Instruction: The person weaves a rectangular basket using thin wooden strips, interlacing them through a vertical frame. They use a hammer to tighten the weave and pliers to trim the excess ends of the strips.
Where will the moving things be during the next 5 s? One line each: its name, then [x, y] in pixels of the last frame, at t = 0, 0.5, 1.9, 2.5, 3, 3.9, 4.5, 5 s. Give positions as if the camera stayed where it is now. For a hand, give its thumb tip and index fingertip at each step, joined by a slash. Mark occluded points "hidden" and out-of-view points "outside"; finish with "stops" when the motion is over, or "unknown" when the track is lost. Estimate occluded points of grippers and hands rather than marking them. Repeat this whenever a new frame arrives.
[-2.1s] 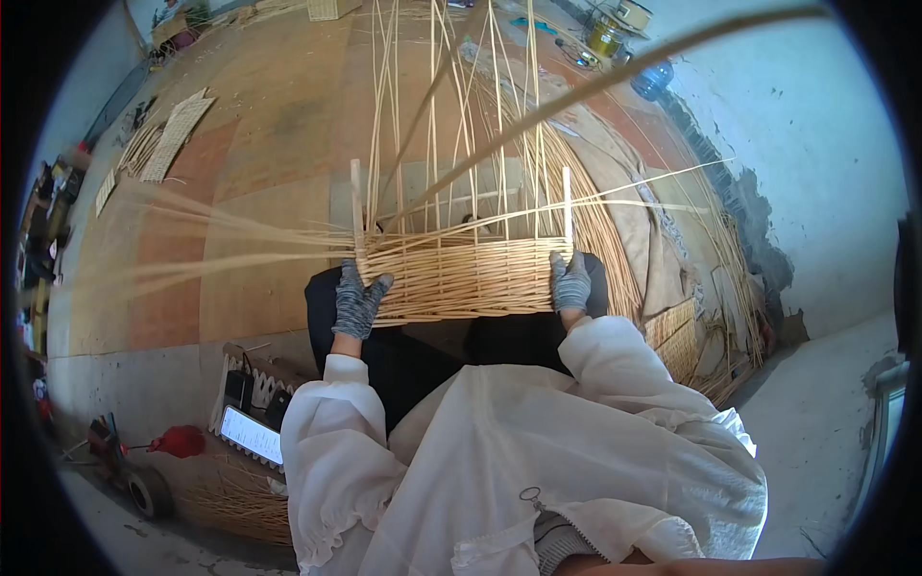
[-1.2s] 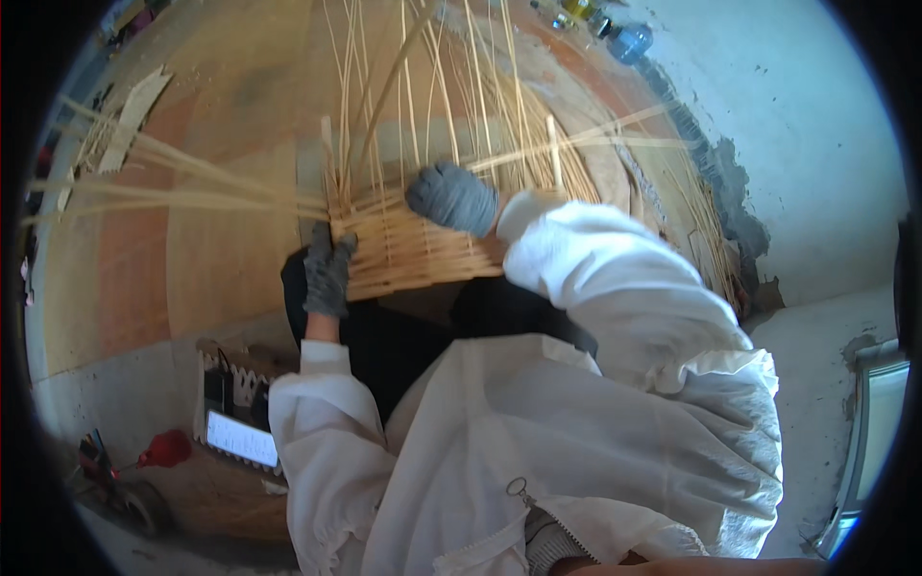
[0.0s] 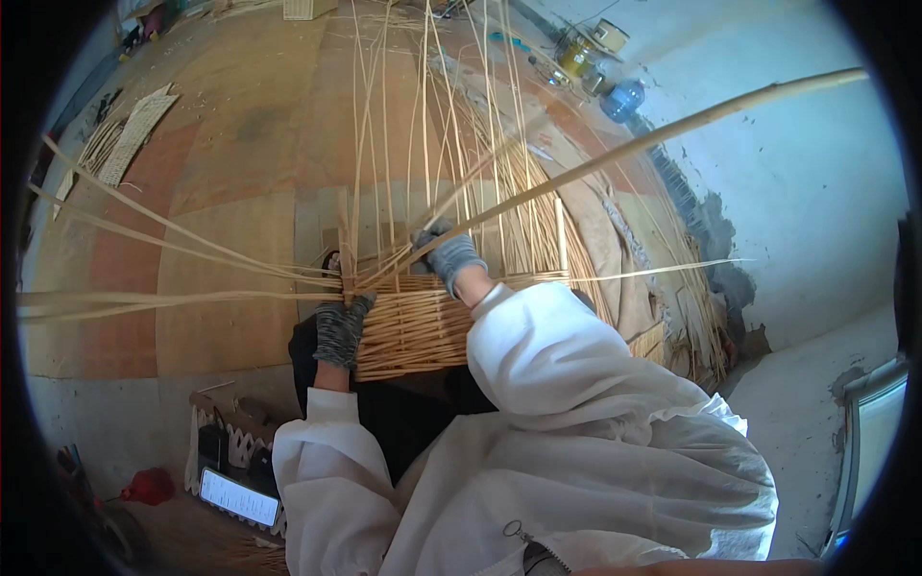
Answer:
woven wicker basket panel: [439, 320] [455, 321] [458, 316] [446, 323] [422, 313] [460, 316] [455, 313] [420, 325]
left hand: [367, 293]/[351, 276] [388, 305]/[376, 292] [408, 294]/[395, 270] [405, 274]/[395, 268] [484, 287]/[462, 275] [554, 302]/[528, 275] [532, 298]/[514, 262] [362, 293]/[339, 279]
right hand: [409, 230]/[406, 232] [484, 281]/[475, 274] [466, 280]/[458, 280] [492, 261]/[485, 255] [479, 214]/[476, 203] [580, 256]/[566, 253] [579, 269]/[573, 267] [313, 275]/[332, 262]

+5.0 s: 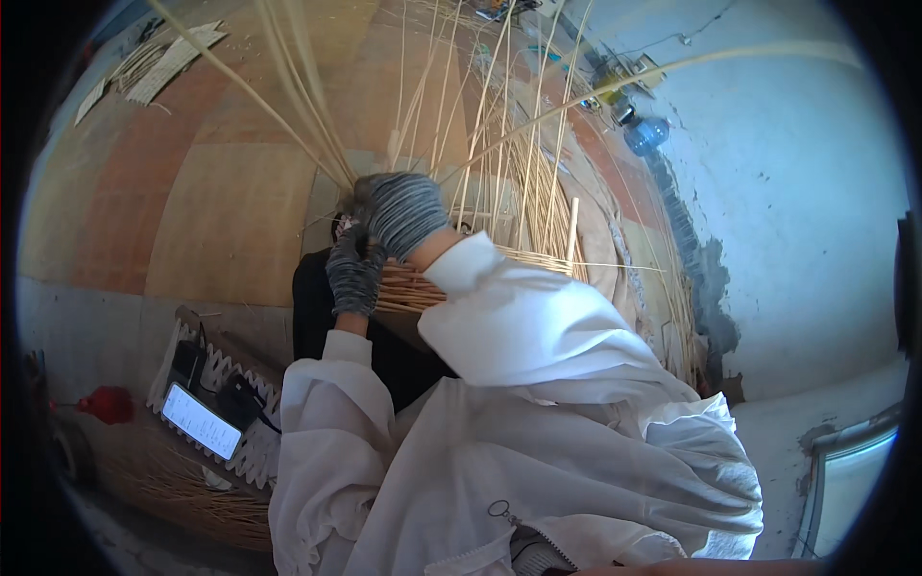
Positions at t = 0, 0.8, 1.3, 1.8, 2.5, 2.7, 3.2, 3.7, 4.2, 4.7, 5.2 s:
woven wicker basket panel: [432, 285] [454, 271] [423, 277] [467, 278] [474, 279] [466, 281] [444, 274] [464, 281] [439, 281] [461, 280] [468, 284]
left hand: [385, 243]/[366, 225] [388, 237]/[371, 225] [395, 230]/[371, 237] [467, 275]/[455, 238] [454, 251]/[440, 239] [442, 246]/[441, 226] [517, 282]/[500, 249] [388, 244]/[375, 215] [380, 248]/[372, 223] [461, 268]/[440, 223] [421, 221]/[414, 222]
right hand: [352, 206]/[370, 201] [455, 231]/[455, 231] [430, 170]/[436, 161] [512, 228]/[503, 221] [551, 246]/[544, 248] [550, 248]/[541, 247] [548, 218]/[548, 202] [467, 231]/[463, 226] [413, 232]/[416, 227] [461, 176]/[464, 162] [536, 232]/[528, 233]

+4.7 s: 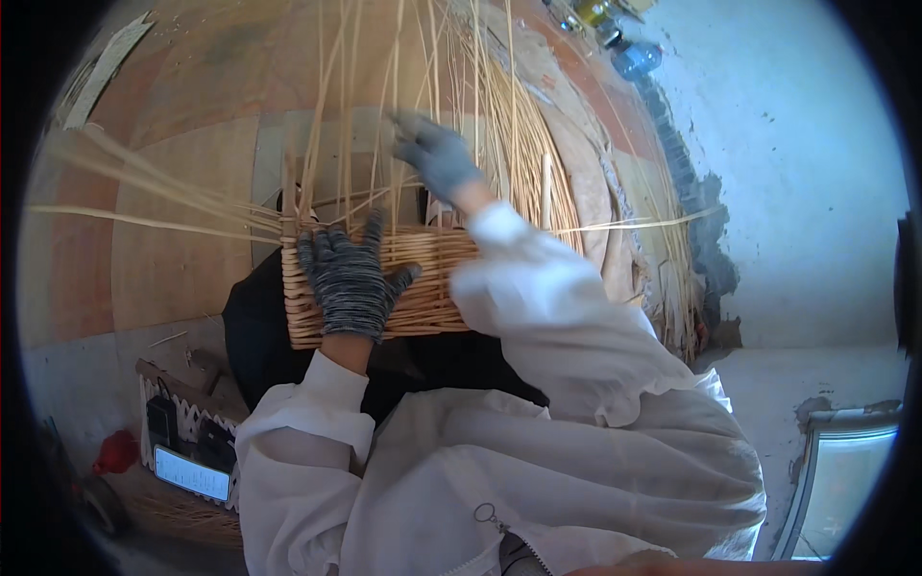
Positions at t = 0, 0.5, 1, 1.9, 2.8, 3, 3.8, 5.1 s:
woven wicker basket panel: [415, 282] [427, 279] [442, 277] [442, 273] [413, 280] [414, 268] [405, 284] [445, 274]
left hand: [413, 266]/[380, 212] [366, 201]/[358, 202] [464, 260]/[450, 211] [586, 254]/[586, 247] [291, 257]/[270, 237] [269, 255]/[263, 236] [357, 253]/[323, 224] [434, 193]/[405, 204]
right hand: [404, 143]/[407, 125] [506, 212]/[496, 212] [553, 193]/[554, 178] [538, 214]/[528, 205] [489, 215]/[472, 215] [230, 268]/[228, 253] [367, 157]/[361, 145] [548, 211]/[536, 210]

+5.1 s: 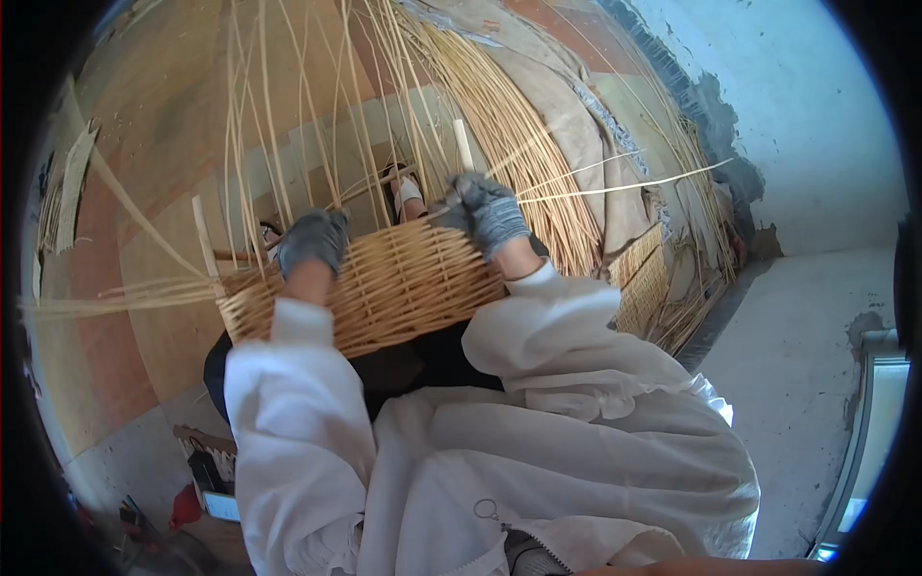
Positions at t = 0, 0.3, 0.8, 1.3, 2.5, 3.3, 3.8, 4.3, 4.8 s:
woven wicker basket panel: [377, 288] [344, 295] [350, 304] [319, 314] [347, 301] [354, 302] [357, 303] [360, 298] [346, 312]
left hand: [345, 208]/[328, 227] [436, 228]/[410, 203] [217, 334]/[217, 311] [253, 318]/[232, 307] [315, 297]/[283, 268] [295, 255]/[294, 260] [389, 272]/[351, 249] [461, 241]/[446, 201] [416, 281]/[369, 251]
right hand: [461, 183]/[450, 185] [419, 134]/[419, 108] [379, 222]/[361, 208] [257, 235]/[259, 222] [301, 217]/[296, 208] [367, 248]/[363, 253] [428, 170]/[430, 140] [474, 156]/[467, 130] [526, 158]/[541, 126]

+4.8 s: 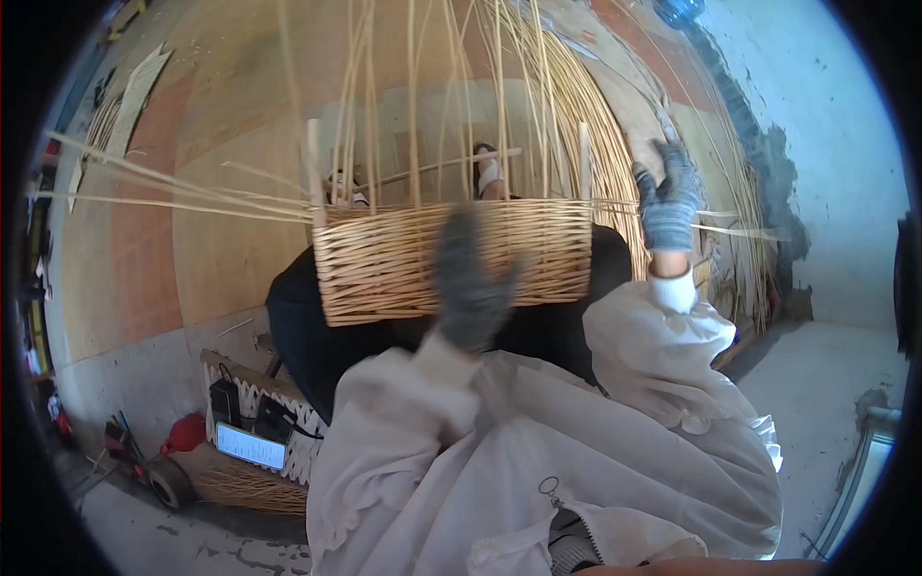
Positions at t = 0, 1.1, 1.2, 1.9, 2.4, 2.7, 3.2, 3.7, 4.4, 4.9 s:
woven wicker basket panel: [449, 259] [407, 263] [424, 253] [469, 255] [445, 251] [456, 252] [437, 253] [415, 256] [445, 256] [447, 255]
left hand: [525, 247]/[487, 209] [385, 225]/[354, 211] [389, 223]/[356, 209] [454, 188]/[426, 153] [513, 207]/[502, 164] [550, 218]/[525, 180] [352, 232]/[323, 203] [341, 239]/[344, 184] [432, 226]/[399, 195] [498, 218]/[474, 177]
right hand: [634, 169]/[652, 145] [391, 149]/[393, 140] [406, 155]/[407, 145] [563, 174]/[564, 160] [541, 158]/[538, 144] [610, 189]/[613, 165] [353, 213]/[356, 200] [406, 202]/[408, 207] [428, 112]/[448, 78] [477, 119]/[473, 104]

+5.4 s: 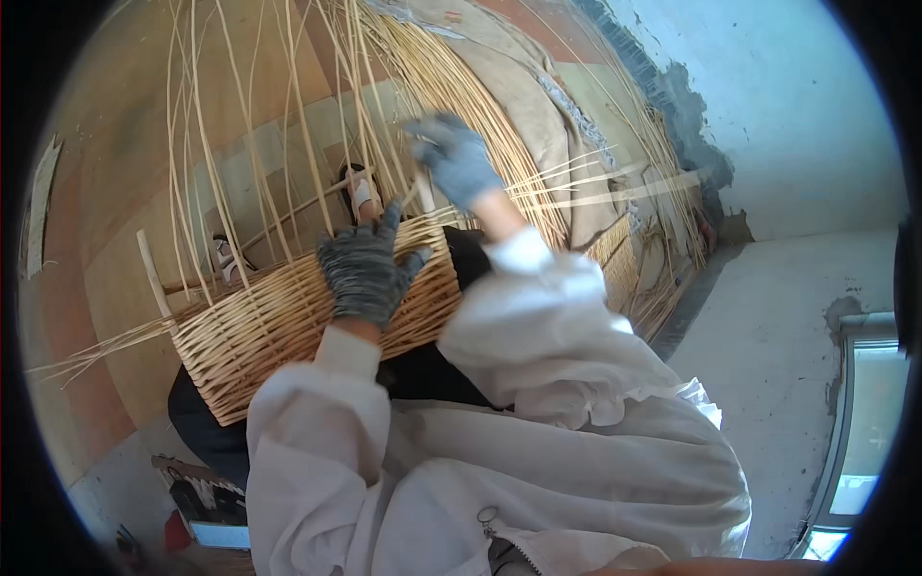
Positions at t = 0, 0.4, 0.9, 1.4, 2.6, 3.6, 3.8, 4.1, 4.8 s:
woven wicker basket panel: [314, 311] [317, 317] [319, 301] [318, 304] [311, 315] [324, 299] [324, 301] [329, 289] [322, 302]
thin wicker strip: hidden hidden hidden hidden hidden hidden [69, 405] [126, 333] [282, 370]
left hand: [413, 250]/[383, 211] [428, 251]/[400, 221] [450, 238]/[414, 207] [416, 206]/[405, 203] [186, 344]/[161, 332] [183, 372]/[180, 356] [183, 371]/[180, 354] [171, 340]/[171, 325] [183, 320]/[182, 305]
right hand: [418, 143]/[417, 124] [489, 191]/[488, 178] [470, 203]/[467, 201] [476, 133]/[467, 111] [411, 211]/[411, 191] [105, 469]/[73, 445] [116, 429]/[91, 399] [149, 354]/[147, 342] [247, 394]/[233, 378]

